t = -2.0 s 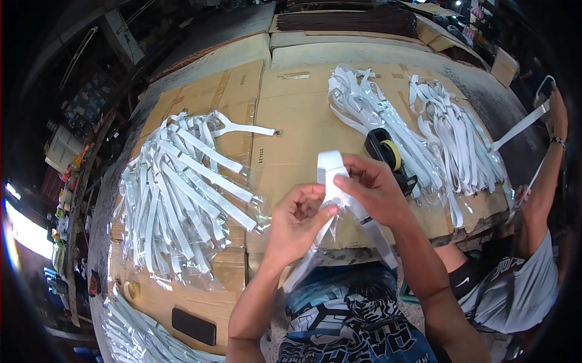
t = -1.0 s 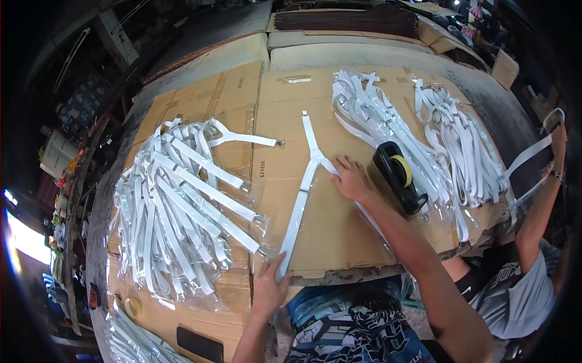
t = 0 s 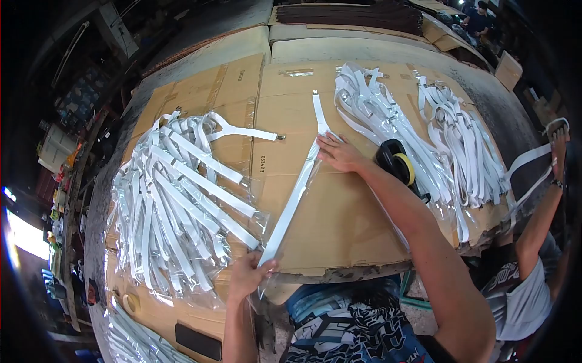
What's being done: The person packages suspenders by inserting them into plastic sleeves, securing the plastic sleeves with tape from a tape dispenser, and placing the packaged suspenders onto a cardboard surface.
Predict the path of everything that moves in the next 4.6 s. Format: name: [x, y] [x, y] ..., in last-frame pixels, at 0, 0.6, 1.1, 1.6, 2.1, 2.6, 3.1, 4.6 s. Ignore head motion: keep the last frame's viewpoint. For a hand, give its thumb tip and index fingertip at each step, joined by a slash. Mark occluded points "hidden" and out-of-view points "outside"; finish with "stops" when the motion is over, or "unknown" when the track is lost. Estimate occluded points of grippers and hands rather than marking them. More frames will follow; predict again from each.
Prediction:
clear plastic sleeve: [287, 214] [283, 223] [287, 215] [280, 225] [278, 223] [282, 214] [285, 202] [296, 196]
left hand: [272, 261]/[269, 260] [259, 281]/[256, 282] [259, 289]/[258, 290] [249, 300]/[247, 294] [253, 263]/[260, 269] [260, 276]/[252, 280] [275, 255]/[273, 252] [278, 258]/[278, 252]
right hand: [320, 156]/[319, 140] [309, 167]/[310, 147] [287, 279]/[271, 251] [283, 291]/[269, 262] [264, 264]/[262, 256] [275, 244]/[276, 239] [276, 244]/[276, 239] [421, 189]/[422, 193]

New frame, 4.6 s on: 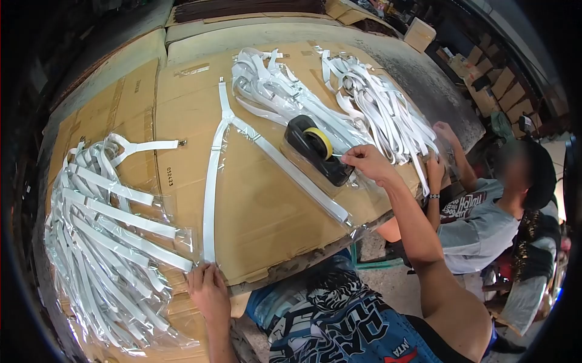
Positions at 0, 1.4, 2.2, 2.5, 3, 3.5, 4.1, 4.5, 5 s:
clear plastic sleeve: [210, 201] [204, 206] [205, 204] [205, 201] [206, 196] [206, 192] [205, 209] [211, 207] [213, 213]
strip of clear tape: [336, 156] [201, 244] [188, 247] [187, 245] hidden hidden hidden hidden hidden
left hand: [215, 273]/[213, 267] [214, 274]/[211, 268] [212, 276]/[210, 270] [212, 276]/[211, 270] [212, 273]/[208, 266] [215, 274]/[204, 261] [210, 274]/[200, 264] [221, 279]/[204, 274] [207, 283]/[205, 281]
right hand: [342, 159]/[344, 162] [217, 248]/[203, 243] [206, 248]/[196, 248] [205, 247]/[194, 242] [214, 247]/[207, 216] [212, 247]/[203, 217] [263, 231]/[269, 217] [341, 224]/[347, 205] [340, 227]/[337, 217]

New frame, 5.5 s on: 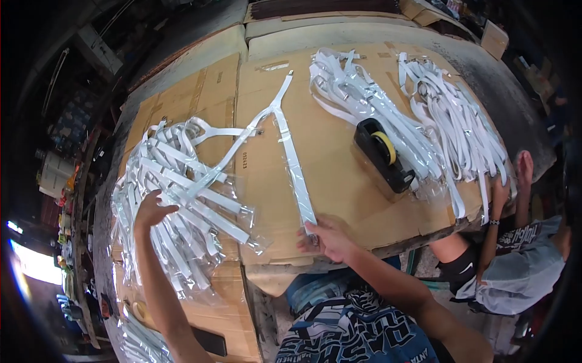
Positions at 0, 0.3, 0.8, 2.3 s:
clear plastic sleeve: [297, 177] [297, 192] [293, 176] [290, 183]
left hand: [174, 207]/[158, 189] [282, 224]/[272, 201] [317, 213]/[306, 190] [313, 254]/[294, 235]
right hand: [307, 224]/[302, 224] [307, 264]/[300, 259] [313, 301]/[307, 300] [306, 240]/[290, 228]

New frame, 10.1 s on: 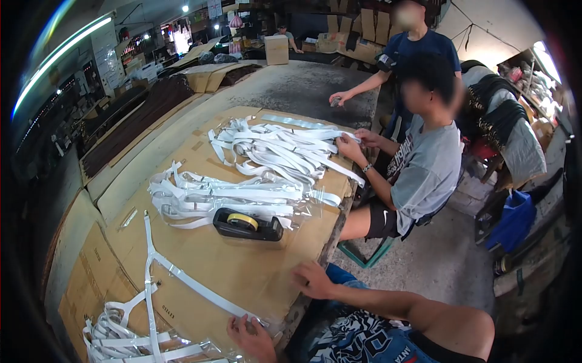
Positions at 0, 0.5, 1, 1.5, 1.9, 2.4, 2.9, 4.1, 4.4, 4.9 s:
left hand: [254, 322]/[247, 318] [257, 322]/[249, 316] [255, 320]/[236, 316] [260, 318]/[241, 316] [267, 320]/[248, 316] [264, 319]/[248, 316] [261, 319]/[243, 317] [265, 322]/[248, 316] [274, 320]/[260, 318] [264, 320]/[259, 321]
right hand: [293, 281]/[294, 274] [293, 281]/[293, 276] [293, 281]/[293, 277] [294, 282]/[295, 278] [294, 282]/[295, 278] [294, 282]/[295, 278] [294, 283]/[295, 278] [259, 320]/[254, 304] [269, 320]/[263, 305] [285, 320]/[274, 310]

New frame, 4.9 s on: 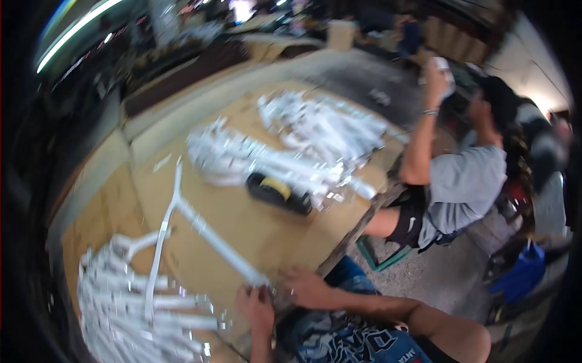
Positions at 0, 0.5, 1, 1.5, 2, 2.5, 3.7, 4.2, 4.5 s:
clear plastic sleeve: [227, 251] [227, 251] [227, 251] [226, 253] [234, 260] [236, 264] [235, 258] [230, 254] [229, 253]
left hand: [267, 291]/[262, 290] [263, 294]/[266, 286] [263, 294]/[265, 284] [269, 301]/[269, 285] [282, 305]/[270, 286] [280, 302]/[271, 289] [258, 286]/[254, 286] [266, 288]/[261, 281] [265, 286]/[260, 280]
right hand: [288, 296]/[281, 284] [297, 306]/[282, 294] [305, 301]/[302, 294] [307, 311]/[302, 308] [314, 314]/[303, 312] [312, 322]/[292, 317] [278, 285]/[275, 271] [284, 293]/[280, 280] [287, 292]/[282, 279]

